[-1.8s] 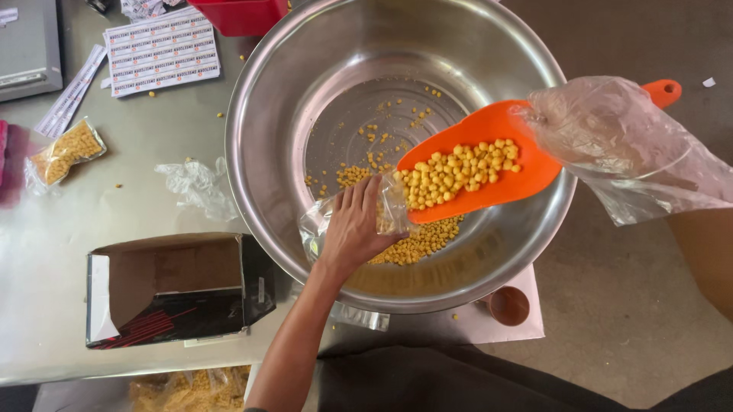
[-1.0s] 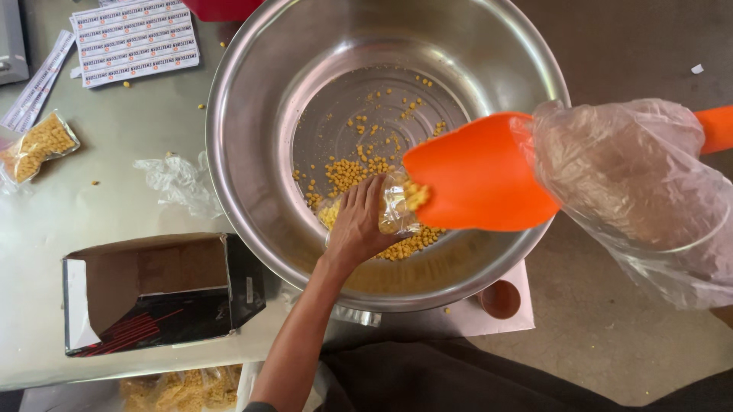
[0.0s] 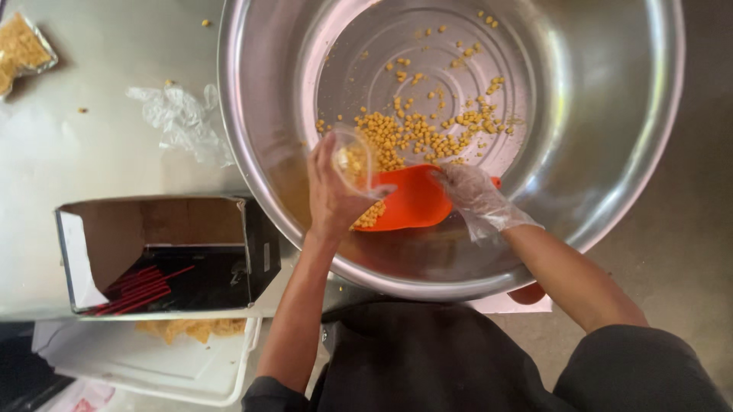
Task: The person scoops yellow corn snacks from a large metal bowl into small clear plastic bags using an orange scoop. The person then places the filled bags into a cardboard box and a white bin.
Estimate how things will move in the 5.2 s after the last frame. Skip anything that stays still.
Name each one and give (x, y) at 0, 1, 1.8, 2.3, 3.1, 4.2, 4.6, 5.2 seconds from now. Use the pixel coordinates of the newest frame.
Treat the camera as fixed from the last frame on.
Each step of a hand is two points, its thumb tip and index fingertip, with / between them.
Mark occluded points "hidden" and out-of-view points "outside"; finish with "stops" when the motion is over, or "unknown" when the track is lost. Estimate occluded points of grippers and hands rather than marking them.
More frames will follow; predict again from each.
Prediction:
orange plastic scoop: (410, 197) (558, 152) (564, 119) (429, 115) (466, 197) (549, 167) (570, 131) (462, 166)
clear bag of corn snacks: (350, 164) (397, 190) (352, 161) (294, 174) (331, 195) (390, 189) (405, 174) (337, 188)
left hand: (392, 191)/(327, 134) (432, 215)/(423, 150) (391, 180)/(336, 130) (339, 186)/(268, 141) (373, 222)/(314, 156) (430, 208)/(416, 158) (424, 197)/(384, 145) (375, 206)/(313, 154)
right hand: (431, 171)/(432, 166) (675, 118)/(665, 105) (645, 105)/(640, 115) (461, 84)/(459, 57) (484, 165)/(478, 154) (625, 138)/(647, 140) (647, 125)/(663, 138) (506, 146)/(504, 139)

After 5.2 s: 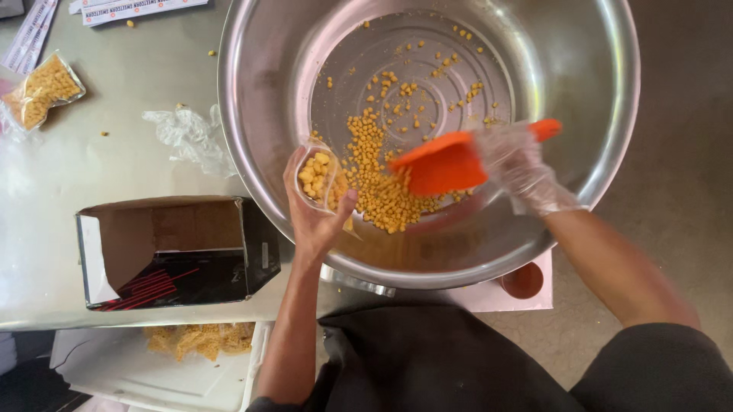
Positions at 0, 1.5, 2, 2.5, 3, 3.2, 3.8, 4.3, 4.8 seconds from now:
orange plastic scoop: (444, 164) (519, 120) (432, 182) (414, 197) stops
clear bag of corn snacks: (321, 180) (388, 165) (380, 188) (405, 217) (407, 229) (404, 230) (388, 204) (415, 206) (426, 219)
left hand: (355, 193)/(299, 151) (402, 190)/(360, 142) (413, 213)/(357, 163) (430, 262)/(401, 182) (401, 203)/(413, 200) (396, 200)/(419, 210) (393, 185)/(400, 175) (422, 222)/(414, 189) (424, 237)/(418, 200)
right hand: (482, 141)/(480, 135) (604, 100)/(624, 111) (455, 166)/(465, 158) (445, 225)/(433, 222) (441, 176)/(434, 146) (455, 178)/(451, 151) (464, 176)/(457, 145) (460, 236)/(453, 189) (468, 224)/(462, 215)

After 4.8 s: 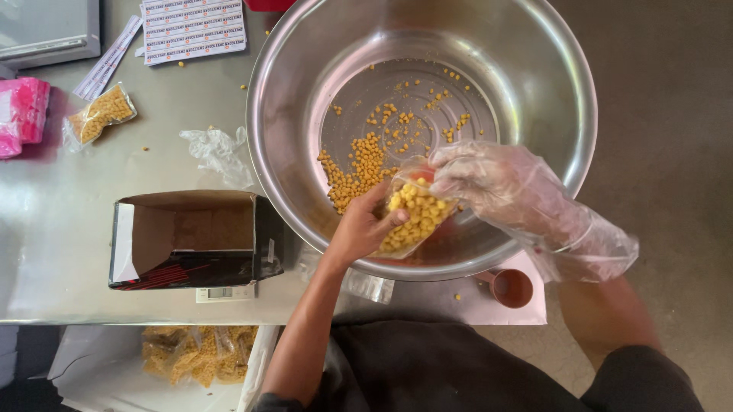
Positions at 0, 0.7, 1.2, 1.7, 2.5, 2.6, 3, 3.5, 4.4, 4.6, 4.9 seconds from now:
clear bag of corn snacks: (415, 211) (422, 204) (408, 185) (356, 165) (221, 218) (219, 218) (200, 220) (200, 220) (200, 220) (200, 220) (194, 226)
left hand: (409, 214)/(406, 189) (387, 223)/(376, 197) (361, 235)/(354, 228) (277, 355)/(277, 360) (179, 401)/(201, 401) (171, 385)/(194, 387) (146, 350)/(160, 354) (184, 364)/(195, 369) (186, 377)/(200, 382) (183, 380)/(197, 384) (131, 359)/(139, 353)
right hand: (441, 190)/(437, 184) (454, 176)/(450, 175) (422, 182)/(419, 173) (341, 167)/(351, 160) (174, 218)/(178, 209) (170, 215)/(172, 203) (156, 222)/(146, 195) (271, 216)/(285, 210) (171, 199)/(171, 168) (193, 192)/(185, 165) (167, 212)/(171, 207)

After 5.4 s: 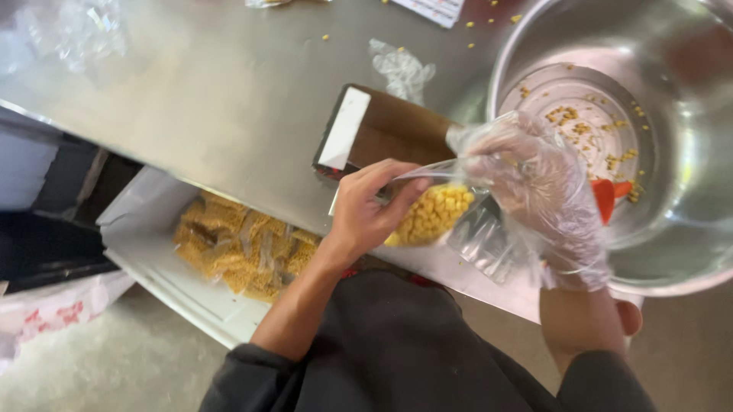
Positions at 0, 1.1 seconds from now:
clear bag of corn snacks: (429, 211) (428, 233)
left hand: (427, 184)/(422, 166) (438, 222)/(432, 213)
right hand: (468, 174)/(470, 145) (468, 228)/(495, 183)

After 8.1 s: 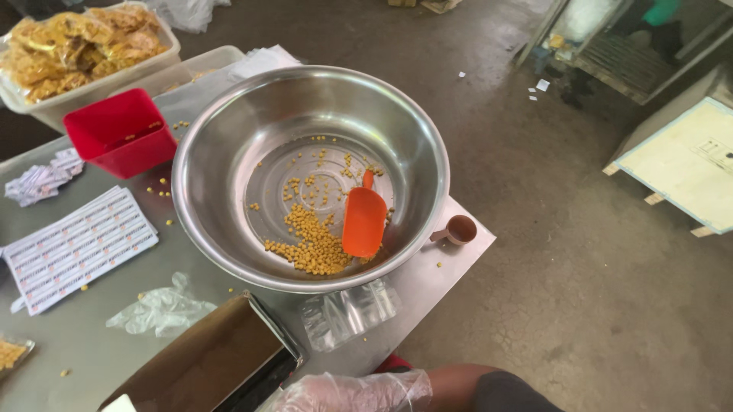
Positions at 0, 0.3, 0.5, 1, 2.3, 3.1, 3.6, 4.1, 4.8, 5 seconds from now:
empty clear plastic bag: hidden hidden hidden hidden (390, 336) (385, 258) (377, 239) (343, 244) (457, 248) (463, 255)
right hand: outside outside (299, 387)/(287, 382) (378, 273)/(374, 265) (434, 264)/(423, 260) (435, 245)/(448, 257) (438, 240)/(420, 233) (418, 262)/(394, 257) (472, 266)/(452, 273) (483, 269)/(461, 277)

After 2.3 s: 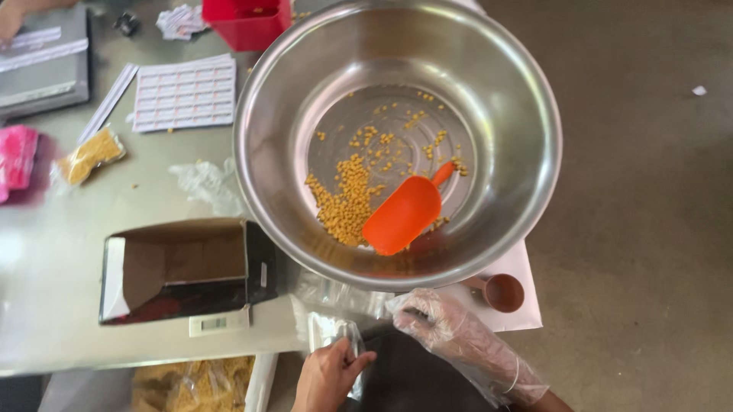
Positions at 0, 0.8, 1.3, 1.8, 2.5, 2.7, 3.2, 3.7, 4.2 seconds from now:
empty clear plastic bag: (334, 341) (361, 282) (361, 260) (329, 241) (442, 326) (440, 340) (469, 329) (452, 331) (358, 308)
left hand: (369, 353)/(347, 357) (407, 307)/(394, 313) (390, 280)/(378, 285) (421, 315)/(420, 268) (435, 361)/(442, 307) (426, 389)/(447, 305) (447, 359)/(471, 303) (421, 357)/(431, 300) (375, 324)/(370, 286)
right hand: (399, 326)/(395, 312) (420, 306)/(426, 327) (420, 307)/(401, 290) (398, 304)/(380, 281) (439, 358)/(415, 346) (447, 372)/(421, 358) (465, 328)/(454, 308) (436, 363)/(411, 347) (379, 275)/(366, 268)

